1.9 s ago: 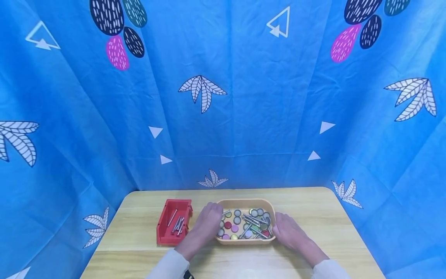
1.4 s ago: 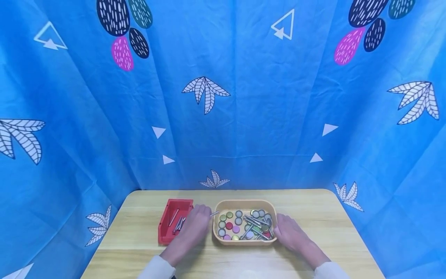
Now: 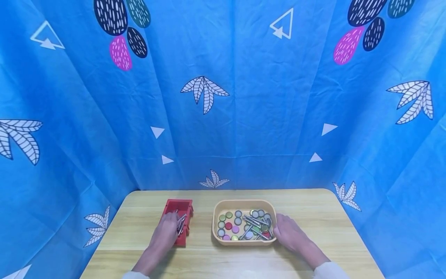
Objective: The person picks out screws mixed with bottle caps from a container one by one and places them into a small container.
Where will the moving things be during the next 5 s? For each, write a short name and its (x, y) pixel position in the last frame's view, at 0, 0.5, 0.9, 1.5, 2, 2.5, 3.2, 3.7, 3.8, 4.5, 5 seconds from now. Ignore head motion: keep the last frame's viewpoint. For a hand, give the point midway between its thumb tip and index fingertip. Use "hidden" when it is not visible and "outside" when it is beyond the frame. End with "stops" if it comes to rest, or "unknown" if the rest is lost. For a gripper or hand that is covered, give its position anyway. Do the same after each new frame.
left hand: (175, 222) (169, 227) (173, 230) (175, 226) (179, 214) (194, 205) (227, 212) (236, 225) (236, 228) stops

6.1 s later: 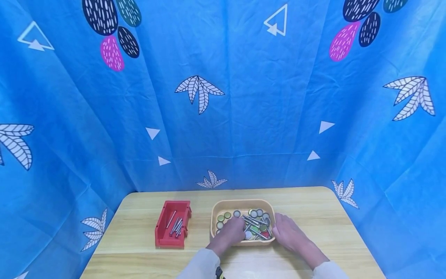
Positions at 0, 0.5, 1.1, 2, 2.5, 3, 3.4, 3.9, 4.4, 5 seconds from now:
long silver screw: (247, 229) (244, 224) (234, 214) (210, 214) (194, 212) (179, 213) (177, 219) (178, 222) hidden hidden
left hand: (240, 236) (237, 231) (227, 220) (205, 217) (189, 218) (173, 218) (171, 223) (173, 229) (175, 224) (186, 210)

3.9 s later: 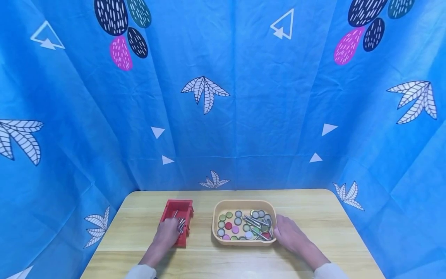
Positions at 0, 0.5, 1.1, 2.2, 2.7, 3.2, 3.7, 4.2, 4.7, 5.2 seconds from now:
left hand: (175, 228) (177, 224) (189, 210) (236, 219) (249, 227) (255, 235) (255, 238) (255, 239) (254, 239) (250, 234)

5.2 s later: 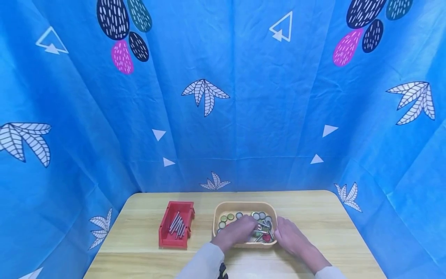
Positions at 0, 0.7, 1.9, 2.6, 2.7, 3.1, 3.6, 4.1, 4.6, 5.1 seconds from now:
long silver screw: (257, 226) (244, 220) (203, 215) (187, 218) (186, 218) (181, 221) (179, 223) stops
left hand: (251, 235) (236, 226) (197, 219) (180, 224) (178, 224) (173, 226) (174, 234) (178, 219) (197, 206) (226, 213)

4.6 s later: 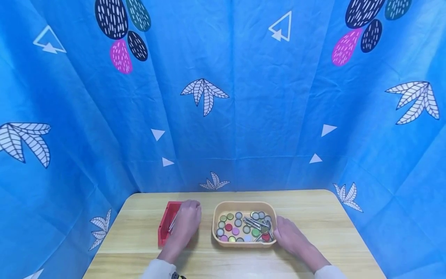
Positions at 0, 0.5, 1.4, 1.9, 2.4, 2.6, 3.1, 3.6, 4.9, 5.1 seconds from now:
long silver screw: (253, 224) (253, 224) (253, 224) (256, 225) (256, 225) (255, 225) (256, 225) (256, 225) (226, 212) (219, 211)
left hand: (197, 206) (226, 213) (245, 224) (248, 227) (247, 228) (246, 226) (247, 223) (247, 224) (217, 217) (211, 214)

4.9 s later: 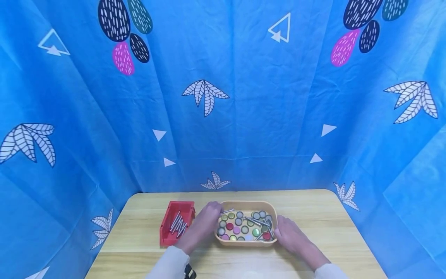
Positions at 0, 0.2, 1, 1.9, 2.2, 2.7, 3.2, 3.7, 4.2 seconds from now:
long silver screw: (227, 212) (220, 211) (193, 211) (181, 220) (181, 222) stops
left hand: (218, 216) (212, 214) (188, 216) (172, 225) (175, 229) (176, 226) (191, 209) (224, 213) (246, 226)

